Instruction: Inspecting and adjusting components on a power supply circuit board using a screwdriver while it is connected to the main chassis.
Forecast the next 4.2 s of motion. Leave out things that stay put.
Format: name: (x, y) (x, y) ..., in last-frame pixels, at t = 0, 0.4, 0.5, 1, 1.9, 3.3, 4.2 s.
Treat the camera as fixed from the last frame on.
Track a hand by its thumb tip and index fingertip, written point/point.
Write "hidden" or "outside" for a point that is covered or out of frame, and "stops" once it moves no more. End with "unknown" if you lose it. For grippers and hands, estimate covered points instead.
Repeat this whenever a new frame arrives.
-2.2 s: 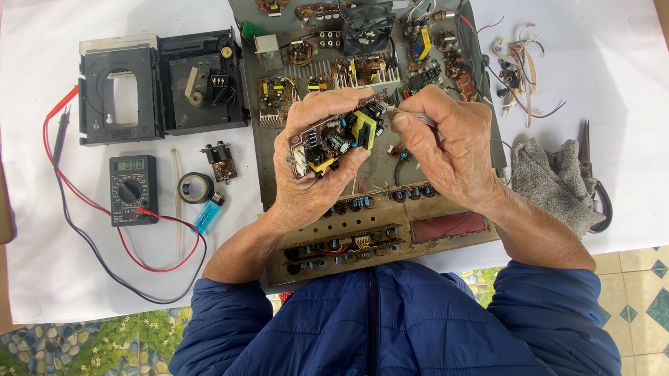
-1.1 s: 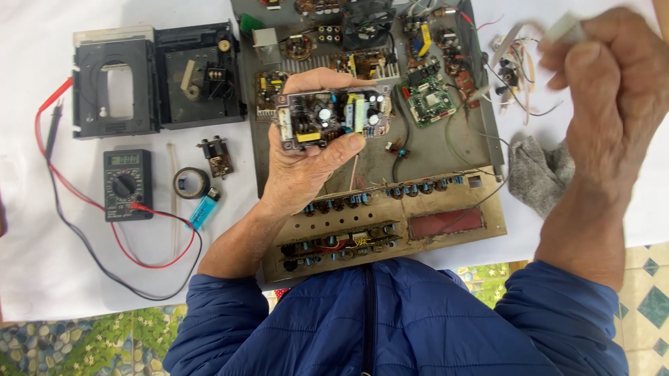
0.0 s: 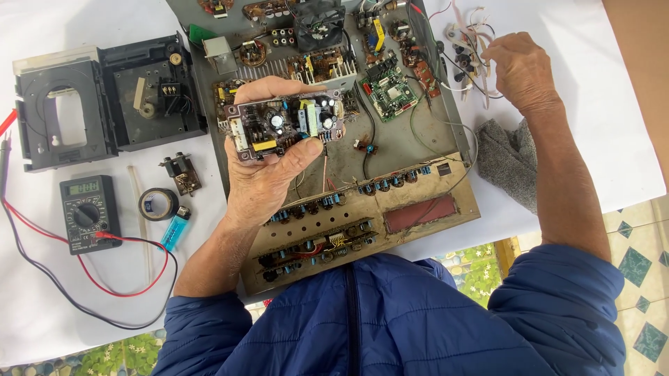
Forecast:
bundle of loose wires and parts: (466, 54) (466, 54) (466, 54) (456, 46) (458, 54) (458, 54) (451, 51)
right hand: (508, 57)/(484, 56) (472, 53)/(492, 34) (454, 68)/(483, 35) (459, 62)/(466, 39) (486, 47)/(478, 39) (453, 86)/(453, 94) (455, 61)/(443, 47)

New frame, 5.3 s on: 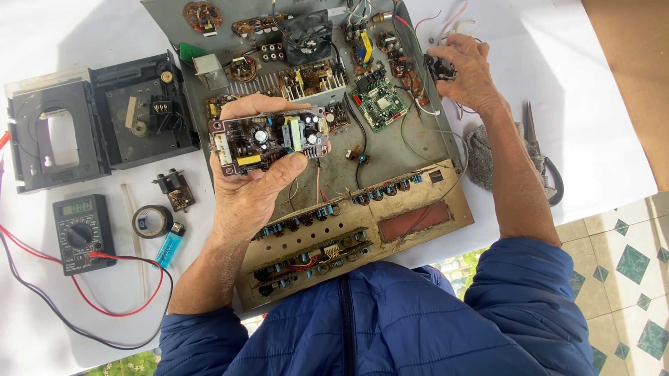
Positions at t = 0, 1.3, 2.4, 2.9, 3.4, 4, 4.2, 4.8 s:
bundle of loose wires and parts: (442, 63) (439, 58) (438, 58) (444, 56) (455, 67) stops
small black-handled paintbrush: hidden hidden hidden (448, 105) (448, 105) (453, 118) (453, 118) (496, 146)
right hand: (447, 86)/(428, 55) (439, 78)/(429, 54) (442, 81)/(436, 46) (446, 71)/(450, 34) (448, 101)/(449, 62) (461, 153)/(473, 151) (465, 148)/(475, 149) (542, 157)/(538, 154)

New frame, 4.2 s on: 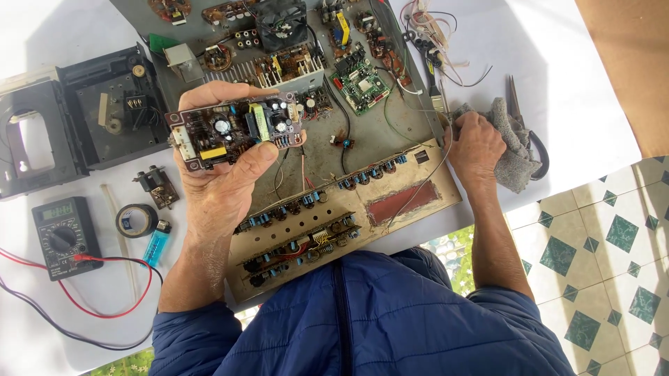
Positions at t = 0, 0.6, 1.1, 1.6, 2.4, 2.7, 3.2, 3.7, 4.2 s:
small black-handled paintbrush: (436, 98) (480, 124) (450, 130) (453, 133) (457, 139) (457, 122) (458, 121) (485, 90) (478, 154)
clear-handled tester screwdriver: hidden (519, 117) (461, 131) (451, 97) (455, 135) (467, 122) (468, 87) (514, 65) (494, 165)
thin black wire: (468, 85) (468, 85) (468, 85) (468, 85) (468, 85) (468, 85) (486, 75) (555, 58) (443, 102)
left hand: (269, 148)/(242, 97) (272, 145)/(242, 94) (267, 148)/(236, 95) (269, 147)/(239, 95) (270, 145)/(240, 92) (264, 147)/(232, 92) (263, 148)/(231, 94) (260, 147)/(229, 93) (269, 146)/(238, 94)
right hand: (450, 129)/(460, 128) (526, 132)/(522, 129) (454, 141)/(464, 149) (445, 108)/(452, 115) (454, 156)/(464, 155) (460, 143)/(479, 140) (453, 103)/(469, 101) (492, 86)/(486, 79) (475, 166)/(469, 140)

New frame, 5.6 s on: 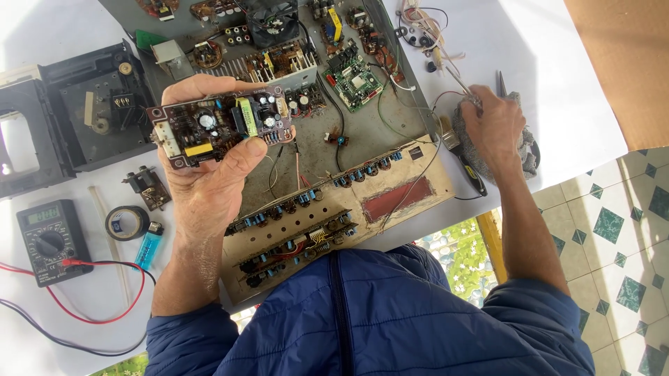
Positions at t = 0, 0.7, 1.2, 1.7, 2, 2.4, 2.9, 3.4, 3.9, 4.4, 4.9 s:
power supply circuit board: (219, 125) (218, 123) (215, 125) (197, 129) (208, 125) (218, 124) (215, 126) (212, 126) (214, 127) (215, 125) (227, 126)
clear-handled tester screwdriver: (471, 96) (530, 75) (514, 48) (498, 24) (491, 12) (483, 56) (426, 14) (401, 14) outside outside (515, 132)
thin black wire: (444, 95) (494, 92) hidden hidden hidden hidden hidden hidden hidden hidden hidden
left hand: (259, 144)/(225, 88) (256, 140)/(223, 85) (255, 141)/(221, 86) (240, 145)/(201, 93) (247, 141)/(209, 89) (256, 141)/(221, 88) (252, 141)/(216, 89) (248, 141)/(214, 91) (252, 142)/(215, 90) (253, 141)/(217, 88) (265, 142)/(230, 89)
right hand: (472, 105)/(468, 97) (525, 75)/(531, 84) unknown

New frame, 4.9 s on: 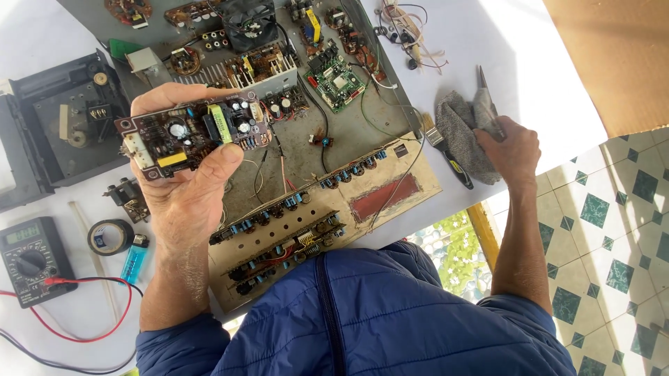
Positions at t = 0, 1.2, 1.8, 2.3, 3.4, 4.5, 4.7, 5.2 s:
power supply circuit board: (194, 134) (187, 135) (189, 133) (189, 134) (122, 141) (143, 146) (148, 141) (163, 134)
clear-handled tester screwdriver: (495, 123) (606, 44) (578, 50) (623, 42) (534, 98) (556, 72) (525, 70) (483, 75)
grey cloth rag: (470, 134) (501, 108) (513, 101) (513, 101) (528, 88) (496, 89) (493, 87) (449, 127)
black scissors: (485, 89) (569, 83) (519, 86) (561, 74) (453, 133) stops
left hand: (235, 148)/(195, 96) (229, 151)/(187, 98) (232, 147)/(191, 95) (230, 148)/(190, 96) (177, 150)/(119, 96) (189, 154)/(135, 103) (194, 153)/(142, 100) (207, 146)/(162, 95)
right hand: (477, 131)/(490, 124) (585, 60)/(588, 66) (550, 49)/(551, 52) (586, 44)/(587, 43) (513, 105)/(535, 104) (538, 69)/(528, 75) (525, 78)/(521, 66) (562, 57)/(550, 56)

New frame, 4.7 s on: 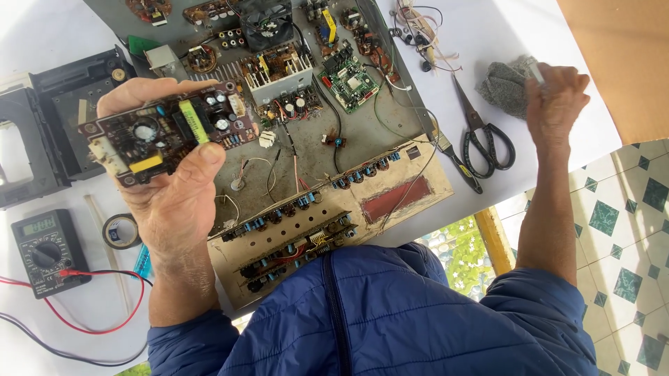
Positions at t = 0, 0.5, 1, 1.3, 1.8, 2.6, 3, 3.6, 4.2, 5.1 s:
power supply circuit board: (169, 134) (184, 127) (191, 121) (180, 115) (182, 105) (188, 108) (193, 97) (233, 84) stops
clear-handled tester screwdriver: (536, 73) (496, 77) (405, 86) (368, 138) (358, 114) outside (370, 82) (336, 91) (337, 90) (329, 93)
grey cloth rag: (512, 87) (461, 128) stops
left hand: (213, 147)/(164, 93) (226, 140)/(184, 89) (224, 136)/(191, 97) (210, 137)/(184, 93) (211, 133)/(198, 121) (203, 123)/(178, 170) (207, 109)/(202, 93) (250, 92)/(243, 115) (245, 92)/(247, 100) (238, 92)/(241, 109)
right hand: (536, 81)/(532, 69) (574, 60)/(562, 59) (416, 80)/(419, 60) (398, 152)/(368, 118) (361, 128)/(376, 105) (477, 64)/(481, 24) (411, 103)/(396, 65) (365, 106)/(355, 81) (366, 110)/(360, 83) (356, 115)/(351, 87)

